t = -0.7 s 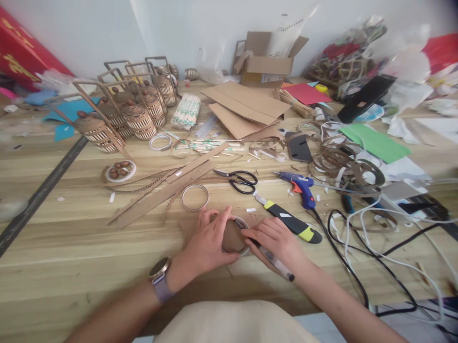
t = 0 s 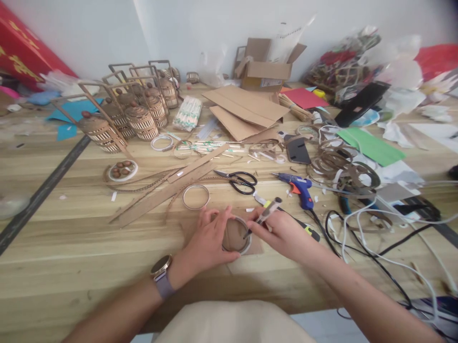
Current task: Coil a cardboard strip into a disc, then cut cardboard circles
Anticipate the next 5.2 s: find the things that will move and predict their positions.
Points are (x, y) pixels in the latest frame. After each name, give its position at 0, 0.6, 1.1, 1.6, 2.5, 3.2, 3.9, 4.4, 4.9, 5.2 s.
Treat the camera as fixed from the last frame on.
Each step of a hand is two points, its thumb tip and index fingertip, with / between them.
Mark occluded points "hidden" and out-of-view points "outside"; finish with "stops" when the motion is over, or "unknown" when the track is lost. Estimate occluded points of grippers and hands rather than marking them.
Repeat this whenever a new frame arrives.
clear pen with black tip: (262, 218) (236, 210) (265, 226) (265, 233) (256, 247) (257, 241) (249, 216) (244, 224) (257, 234) (258, 229)
right hand: (247, 220)/(251, 231) (229, 219)/(237, 220) (248, 226)/(245, 229) (245, 230)/(242, 232) (239, 234)/(236, 237) (238, 237)/(234, 240) (242, 226)/(247, 237) (237, 223)/(232, 226) (243, 238)/(239, 240) (242, 230)/(236, 231)

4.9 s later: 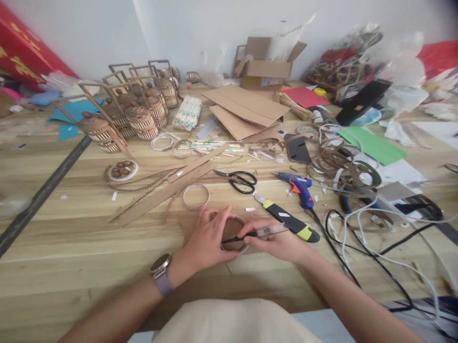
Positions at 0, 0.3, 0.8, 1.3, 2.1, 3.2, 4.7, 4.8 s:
clear pen with black tip: (256, 233) (256, 227) (287, 262) (275, 257) (278, 248) (275, 201) stops
white tape ring: (234, 235) (235, 235) (236, 234) (236, 228) (213, 190) stops
cardboard piece with traced circles: (225, 238) (225, 238) (225, 238) (225, 238) (225, 238) (221, 242) (210, 217) (210, 211)
left hand: (236, 255)/(234, 205) (237, 255)/(235, 206) (236, 254)/(235, 208) (230, 242)/(226, 242) (211, 261)/(219, 218) (196, 263)/(212, 228) (206, 233)/(192, 202) (208, 224)/(190, 196)
right hand: (243, 237)/(238, 240) (241, 230)/(236, 231) (259, 244)/(255, 253) (269, 250)/(253, 245) (277, 243)/(256, 235) unknown

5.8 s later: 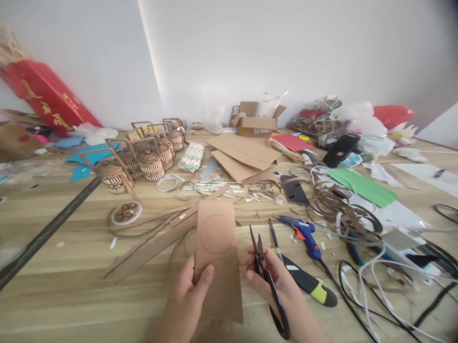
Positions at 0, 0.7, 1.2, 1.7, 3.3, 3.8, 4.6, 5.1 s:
cardboard piece with traced circles: (218, 259) (237, 246) (231, 250) (225, 256) (245, 256) (247, 264) (242, 270) (240, 279)
black scissors: (266, 276) (272, 267) (267, 295) (263, 302) (277, 332) outside stops
left hand: (210, 258)/(207, 244) (224, 264)/(233, 257) unknown
right hand: (246, 269)/(246, 255) (253, 249)/(255, 245) (258, 295)/(250, 292) (262, 307)/(243, 299) (265, 321)/(251, 319) (268, 336)/(254, 331) outside/(251, 336) outside

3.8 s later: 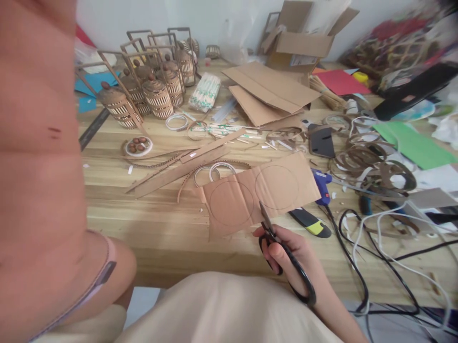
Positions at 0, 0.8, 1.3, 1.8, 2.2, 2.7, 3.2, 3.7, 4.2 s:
cardboard piece with traced circles: (256, 195) (251, 198) (247, 204) stops
right hand: (268, 242)/(252, 240) (260, 248)/(249, 242) (263, 249)/(251, 248) (263, 250)/(254, 255) (265, 253)/(254, 253) (262, 247)/(251, 249) (260, 244)/(252, 248) (258, 245)/(249, 248) (262, 248)/(248, 248)

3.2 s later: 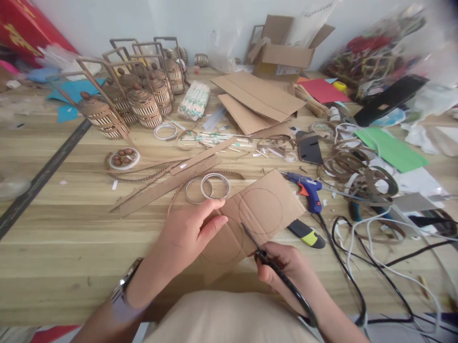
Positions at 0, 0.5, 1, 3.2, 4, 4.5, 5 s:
cardboard piece with traced circles: (242, 223) (241, 224) (240, 225) (209, 195) (215, 202) (210, 204) (212, 210)
black scissors: (272, 267) (270, 268) (269, 269) (255, 254) (256, 251) (254, 253) (256, 260)
left hand: (223, 214)/(224, 204) (222, 215)/(223, 205) (224, 214)/(223, 206) (208, 209)/(222, 226) (219, 215)/(229, 227) (218, 215)/(223, 239) (224, 222)/(221, 246)
right hand: (255, 269)/(247, 267) (252, 272)/(244, 267) (257, 276)/(243, 267) (262, 255)/(235, 253) (256, 246)/(234, 249) (250, 249)/(235, 254) (255, 267)/(232, 259)

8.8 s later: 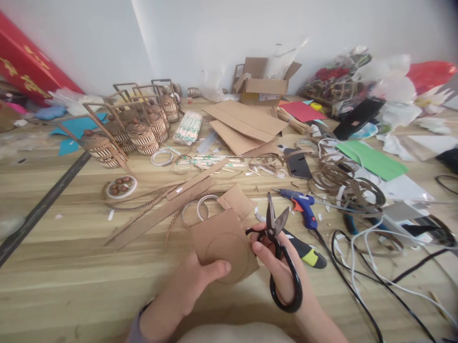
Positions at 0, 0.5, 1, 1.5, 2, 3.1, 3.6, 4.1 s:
cardboard piece with traced circles: (224, 248) (233, 239) (225, 230) (228, 227) (220, 237) hidden (213, 233) (217, 239)
black scissors: (277, 248) (278, 245) (268, 257) (279, 257) (277, 265) (260, 281) (261, 280) (269, 283)
left hand: (231, 261)/(233, 239) (229, 239)/(227, 233) (225, 240)/(223, 255) (222, 234)/(222, 250) (228, 246)/(227, 230) unknown
right hand: (251, 239)/(253, 230) (253, 236)/(254, 225) (240, 249)/(245, 235) (255, 246)/(255, 233) (246, 257)/(252, 242) (263, 272)/(235, 270) (254, 271)/(243, 279) (267, 280)/(242, 277)

